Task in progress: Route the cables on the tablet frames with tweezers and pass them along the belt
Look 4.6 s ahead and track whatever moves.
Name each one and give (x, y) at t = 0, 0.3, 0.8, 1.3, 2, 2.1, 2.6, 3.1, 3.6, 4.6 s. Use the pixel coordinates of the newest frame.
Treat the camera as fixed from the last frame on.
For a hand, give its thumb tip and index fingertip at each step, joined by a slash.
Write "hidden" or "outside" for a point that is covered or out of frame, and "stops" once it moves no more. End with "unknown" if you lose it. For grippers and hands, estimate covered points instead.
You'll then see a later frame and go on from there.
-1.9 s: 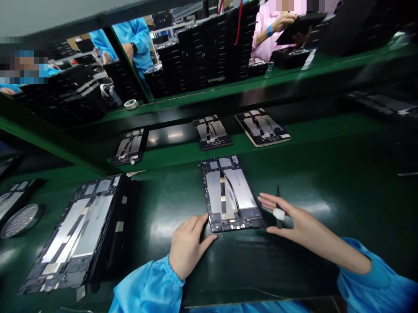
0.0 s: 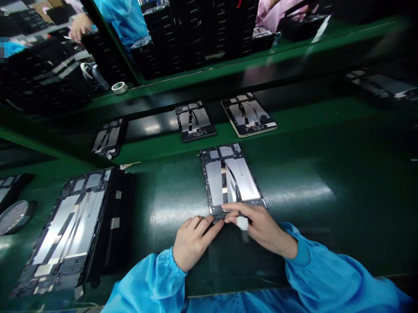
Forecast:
black tweezers with white tape: (243, 225) (258, 227) (267, 223) (251, 232) (251, 239) (248, 239) (244, 195) (234, 193) (233, 194) (250, 199)
left hand: (211, 229)/(222, 220) (214, 228)/(222, 220) (212, 229)/(222, 221) (211, 230)/(219, 222) (223, 265)/(236, 260) (224, 264)/(237, 261) (221, 244)/(226, 235) (215, 229)/(218, 225) (215, 229)/(218, 225) (212, 229)/(222, 223)
right hand: (233, 218)/(221, 207) (243, 223)/(233, 217) (251, 218)/(246, 218) (235, 228)/(228, 228) (237, 244)/(242, 248) (234, 245)/(238, 249) (228, 203)/(236, 205) (220, 203)/(226, 204) (220, 202)/(225, 204) (236, 200)/(239, 207)

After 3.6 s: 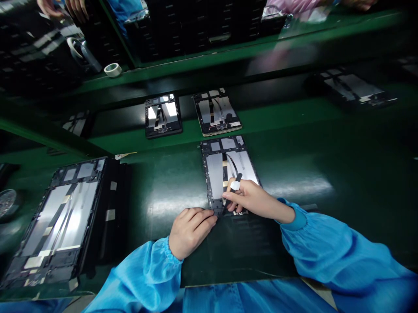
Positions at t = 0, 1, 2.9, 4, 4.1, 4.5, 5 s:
black tweezers with white tape: (234, 188) (251, 193) (241, 217) (272, 200) (274, 196) (280, 198) (245, 216)
black tablet frame with cables: (231, 174) (231, 174) (240, 106) (234, 102) stops
gold-edged tablet frame with cables: (217, 110) (217, 110) (217, 110) (226, 179) (236, 184) (238, 179) (239, 176)
left hand: (213, 222)/(217, 218) (211, 222)/(221, 216) (230, 133)/(233, 125) (196, 177)/(191, 173) (203, 188)/(198, 181) (212, 217)/(211, 198) (222, 214)/(223, 214)
right hand: (220, 196)/(225, 198) (236, 194)/(239, 201) (240, 227)/(221, 220) (262, 194)/(253, 178) (264, 192)/(256, 176) (267, 211)/(262, 186) (230, 209)/(222, 207)

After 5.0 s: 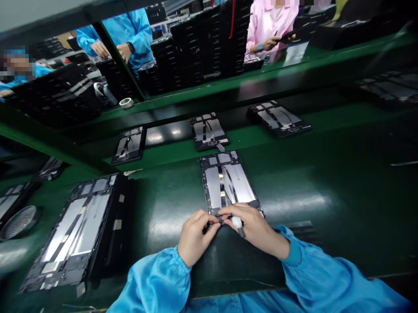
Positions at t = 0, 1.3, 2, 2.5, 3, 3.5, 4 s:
black tweezers with white tape: (238, 223) (233, 225) (250, 226) (259, 221) (249, 231) (249, 231) (257, 224)
left hand: (218, 222)/(219, 223) (207, 230)/(218, 223) (211, 228)/(220, 222) (210, 228)/(220, 222) (209, 230)/(218, 224) stops
right hand: (225, 217)/(217, 215) (229, 218)/(215, 211) (236, 224)/(231, 222) (246, 217)/(242, 220) (235, 230)/(226, 226) (236, 230)/(228, 229) (238, 222)/(234, 220)

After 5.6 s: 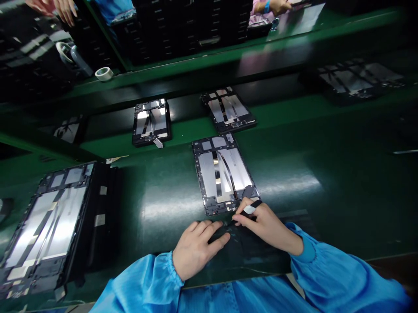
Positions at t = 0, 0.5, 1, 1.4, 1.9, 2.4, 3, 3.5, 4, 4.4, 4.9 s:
black tweezers with white tape: (247, 211) (246, 214) (253, 190) (228, 183) (226, 184) (226, 184) (244, 188) (243, 189) (242, 189) (258, 182) (291, 176)
gold-edged tablet frame with cables: (224, 174) (224, 174) (224, 174) (224, 174) (224, 174) (224, 174) (224, 174) (224, 174) (224, 174) (224, 174) (241, 139)
left hand: (220, 241)/(229, 235) (219, 245)/(227, 238) (218, 241)/(225, 234) (207, 221)/(210, 216) (207, 221)/(210, 216) (205, 220)/(211, 215) (203, 221)/(215, 212) (204, 220)/(217, 212) (210, 218)/(221, 209) (207, 218)/(215, 210) (232, 169)/(237, 162)
right hand: (233, 214)/(236, 219) (231, 217)/(234, 220) (235, 195)/(240, 202) (214, 192)/(221, 192) (213, 195)/(218, 195) (212, 195)/(218, 196) (230, 192)/(235, 199) (228, 192)/(233, 198) (228, 194)/(234, 198) (239, 179)/(244, 186) (281, 169)/(272, 171)

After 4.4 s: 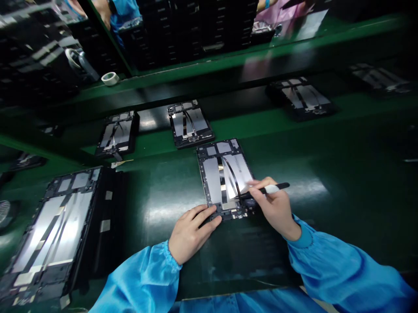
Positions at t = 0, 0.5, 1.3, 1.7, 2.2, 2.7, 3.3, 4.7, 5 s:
black tweezers with white tape: (265, 190) (299, 185) (267, 182) (261, 189) (282, 198) (244, 223) (234, 224) (267, 223) (261, 231)
gold-edged tablet frame with cables: (227, 179) (246, 145) (220, 113) stops
black tablet frame with cables: (190, 123) (190, 123) (182, 126) (227, 184) (233, 187) (234, 184) (234, 182) (229, 182) (229, 182)
left hand: (212, 226)/(220, 217) (237, 175)/(242, 168) (162, 126)/(159, 127) (197, 188)/(193, 178) (216, 229)/(213, 208) (221, 221)/(223, 222) (219, 222)/(220, 225) (212, 230)/(223, 221) (209, 230)/(220, 223)
right hand: (246, 187)/(250, 193) (288, 177)/(279, 179) (257, 177)/(245, 169) (251, 183)/(247, 170) (266, 199)/(263, 183) (229, 218)/(218, 211) (233, 218)/(215, 207) (250, 218)/(244, 220) (243, 226)/(234, 222)

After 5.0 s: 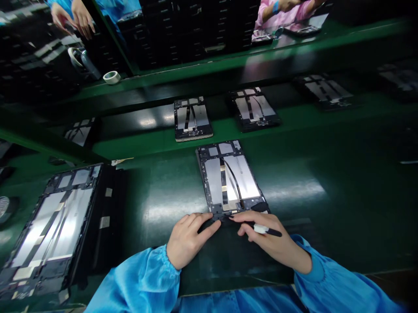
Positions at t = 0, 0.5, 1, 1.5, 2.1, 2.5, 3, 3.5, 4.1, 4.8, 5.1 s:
black tweezers with white tape: (259, 229) (263, 223) (252, 224) (238, 190) (234, 191) (235, 192) (250, 197) (249, 197) (249, 196) (267, 188) (286, 196)
black tablet frame with cables: (229, 178) (229, 178) (229, 178) (229, 178) (229, 178) (229, 178) (229, 178) (229, 178) (229, 178) (229, 178) (246, 188)
left hand: (209, 228)/(219, 222) (219, 246)/(231, 241) (223, 252)/(236, 249) (212, 231)/(217, 225) (211, 230)/(217, 223) (210, 232)/(220, 224) (209, 227)/(221, 221) (211, 228)/(223, 221) (215, 228)/(223, 219) (212, 228)/(220, 219) (232, 227)/(237, 214)
right hand: (242, 224)/(233, 220) (242, 224)/(240, 226) (236, 229)/(239, 234) (221, 200)/(229, 199) (220, 201)/(226, 201) (220, 200)/(226, 201) (237, 199)/(241, 205) (235, 203)/(239, 204) (235, 200)/(239, 205) (250, 185)/(253, 191) (277, 183)/(276, 193)

